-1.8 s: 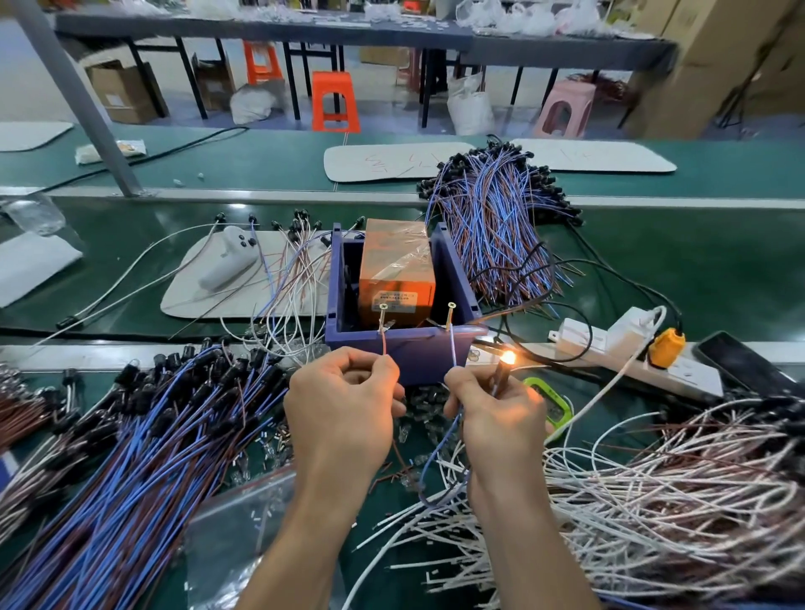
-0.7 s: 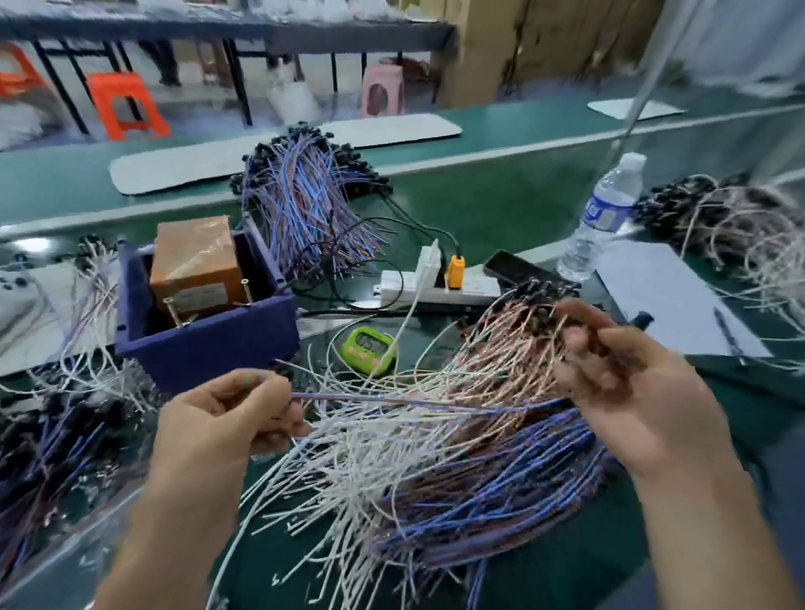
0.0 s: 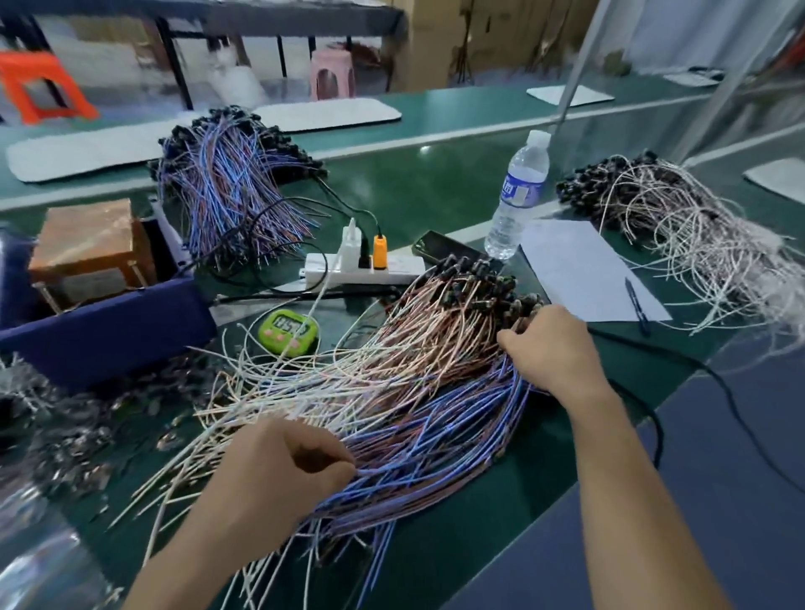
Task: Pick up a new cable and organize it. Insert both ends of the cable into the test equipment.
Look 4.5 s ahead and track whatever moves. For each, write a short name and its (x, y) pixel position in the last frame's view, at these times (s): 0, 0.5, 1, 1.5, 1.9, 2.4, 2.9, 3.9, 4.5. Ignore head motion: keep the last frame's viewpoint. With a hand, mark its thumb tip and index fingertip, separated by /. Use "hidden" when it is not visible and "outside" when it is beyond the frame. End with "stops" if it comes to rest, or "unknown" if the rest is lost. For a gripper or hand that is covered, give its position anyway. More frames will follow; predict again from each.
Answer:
blue and brown cable with black socket: (447, 428) (428, 429) hidden hidden hidden hidden hidden hidden hidden
left hand: (356, 466)/(361, 467) (327, 465)/(334, 450) (157, 442)/(140, 400) outside outside outside outside outside outside
right hand: (505, 334)/(530, 354) (514, 330)/(499, 321) (227, 403)/(204, 398) outside outside outside outside outside outside

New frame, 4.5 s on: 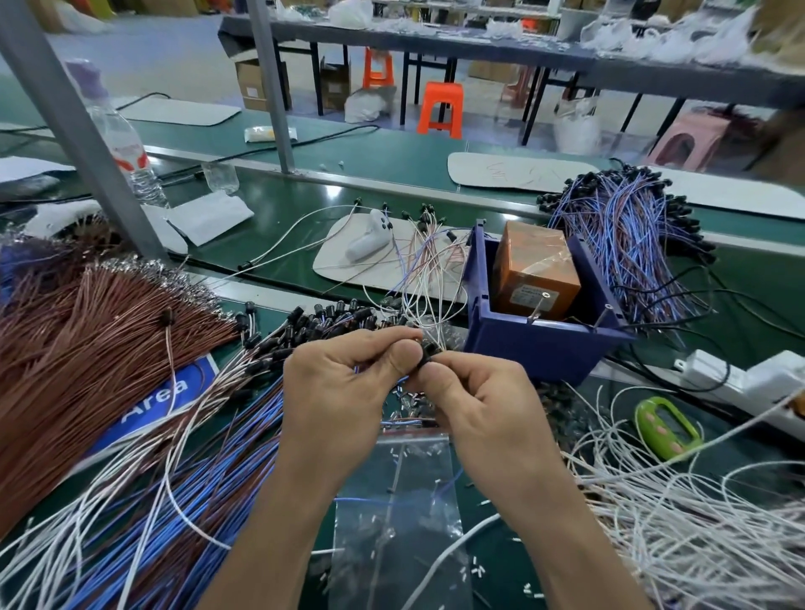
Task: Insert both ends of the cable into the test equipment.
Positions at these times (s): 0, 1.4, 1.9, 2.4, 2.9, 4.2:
blue and brown cable with black socket: (447, 484) (583, 533) (593, 589) (586, 607) (529, 567) (532, 472)
small clear bulb: hidden (554, 416) (564, 423) (600, 413) (589, 404) (693, 387)
left hand: (421, 346)/(423, 330) (500, 425)/(529, 424) (461, 405)/(476, 382) (571, 440)/(566, 427) (558, 428)/(562, 420) (504, 335)/(504, 352)
right hand: (418, 361)/(408, 392) (517, 448)/(519, 483) (528, 453)/(528, 490) (545, 431)/(541, 444) (539, 427)/(531, 442) (625, 385)/(601, 392)

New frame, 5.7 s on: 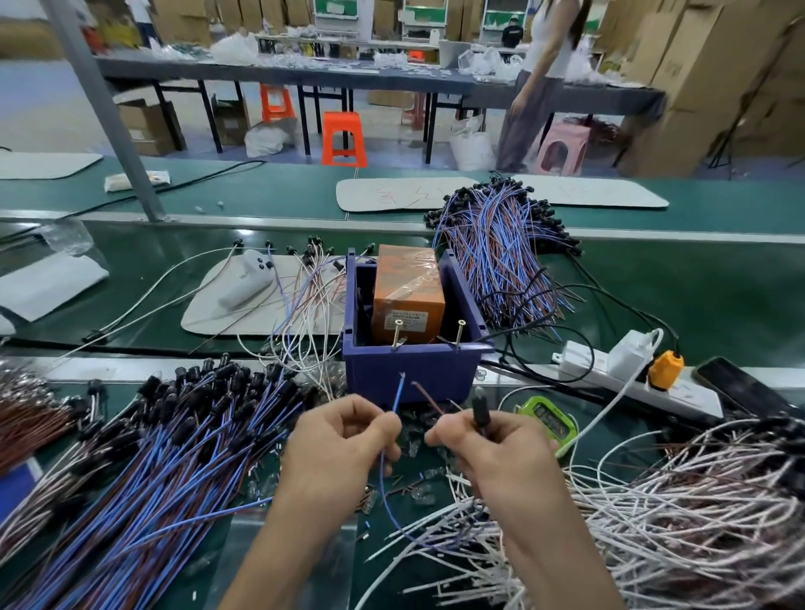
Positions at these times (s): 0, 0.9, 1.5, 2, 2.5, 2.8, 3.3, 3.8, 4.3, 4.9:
blue and brown cable with black socket: (405, 531) (423, 539) (414, 526) (415, 535) (408, 550) (408, 554) (430, 577) (444, 579) (437, 571) (406, 581)
left hand: (393, 415)/(395, 427) (446, 480)/(438, 539) (430, 481)/(405, 526) (416, 480)/(390, 531) (412, 462)/(381, 509) (403, 467)/(359, 509) (347, 431)/(328, 481) (414, 447)/(422, 409) (351, 394)/(344, 386) (353, 394)/(344, 397)
right hand: (433, 417)/(424, 437) (418, 500)/(439, 576) (405, 492)/(441, 558) (399, 508)/(414, 511) (395, 496)/(392, 505) (387, 502)/(384, 513) (436, 489)/(434, 516) (447, 486)/(443, 499) (437, 478)/(435, 497) (394, 447)/(389, 466)

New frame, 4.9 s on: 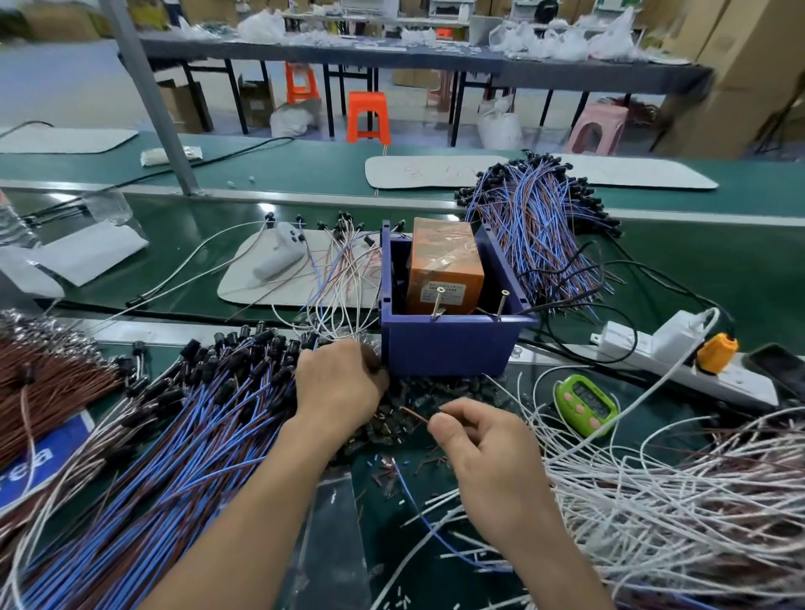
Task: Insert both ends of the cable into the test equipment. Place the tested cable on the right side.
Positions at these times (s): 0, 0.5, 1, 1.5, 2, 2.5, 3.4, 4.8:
blue and brown cable with black socket: (447, 543) (446, 565) (452, 572) (460, 580) (458, 591) (454, 587) (447, 575) (455, 596)
small clear bulb: hidden hidden (398, 396) (405, 393) (441, 427) (443, 428) (435, 425) (427, 412)
left hand: (387, 365)/(377, 368) (395, 393)/(393, 389) (406, 396)/(399, 397) (401, 397)/(402, 380) (439, 431)/(441, 410) (440, 431)/(446, 413) (431, 421)/(434, 406) (426, 414)/(428, 402)
right hand: (434, 415)/(429, 432) (416, 411)/(410, 403) (426, 419)/(418, 404) (429, 411)/(423, 393) (475, 446)/(458, 436) (453, 454)/(440, 433) (451, 431)/(432, 414) (436, 416)/(425, 408)

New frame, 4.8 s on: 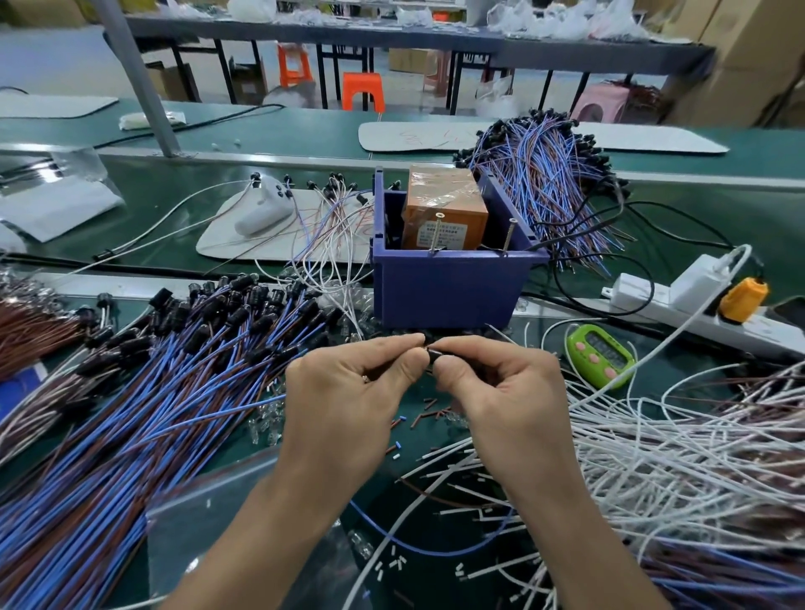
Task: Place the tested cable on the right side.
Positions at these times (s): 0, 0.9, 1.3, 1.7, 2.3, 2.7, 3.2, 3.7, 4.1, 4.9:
blue and brown cable with black socket: (459, 552) (458, 564) (458, 561) (454, 567) (452, 580) (453, 569) (451, 577) (451, 571) (446, 551) (456, 567)
left hand: (424, 353)/(426, 336) (417, 355)/(422, 339) (414, 350)/(424, 338) (407, 341)/(420, 345) (397, 331)/(407, 348) (409, 338)/(418, 352) (379, 342)/(397, 332) (396, 366)/(419, 377) (440, 355)/(451, 344) (421, 352)/(433, 348)
right hand: (435, 357)/(423, 347) (432, 359)/(423, 350) (428, 354)/(417, 349) (426, 352)/(411, 369) (419, 361)/(408, 390) (418, 364)/(409, 372) (435, 390)/(415, 365) (450, 394)/(412, 370) (440, 383)/(409, 324) (441, 364)/(444, 383)

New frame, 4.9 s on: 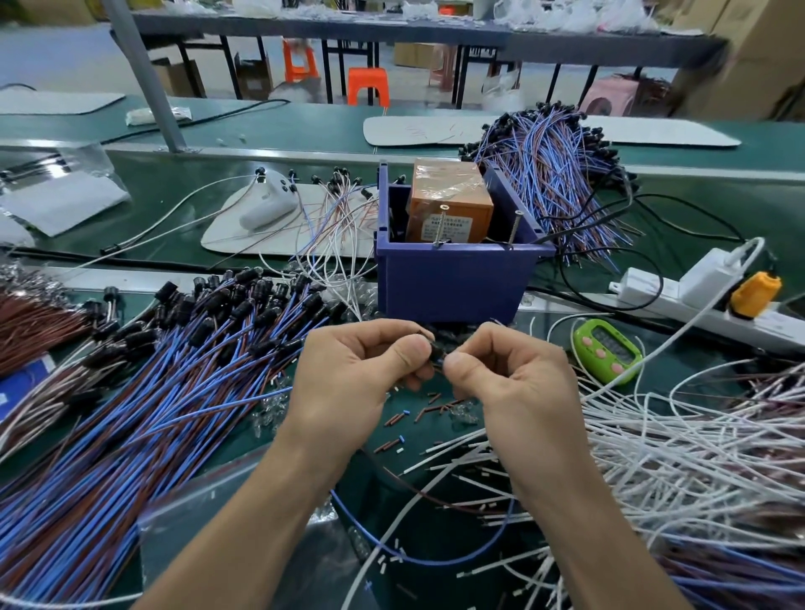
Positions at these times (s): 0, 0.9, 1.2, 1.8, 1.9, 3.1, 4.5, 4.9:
blue and brown cable with black socket: (459, 560) (457, 539) (459, 535) (461, 528) (461, 526) (460, 539) (534, 377) (502, 381)
small clear bulb: (435, 353) hidden hidden (462, 355) (461, 354) (447, 357) (676, 239) (638, 285)
left hand: (425, 346)/(437, 341) (421, 322)/(410, 335) (440, 333)/(437, 318) (457, 356)/(459, 325) (456, 353)/(458, 324) (446, 363)/(447, 344) (520, 402)/(542, 383) (414, 368)/(419, 377)
right hand: (445, 357)/(448, 376) (478, 378)/(482, 339) (471, 381)/(483, 344) (459, 372)/(462, 342) (460, 369)/(462, 342) (462, 357)/(453, 348) (638, 267)/(639, 265) (649, 305)/(652, 283)

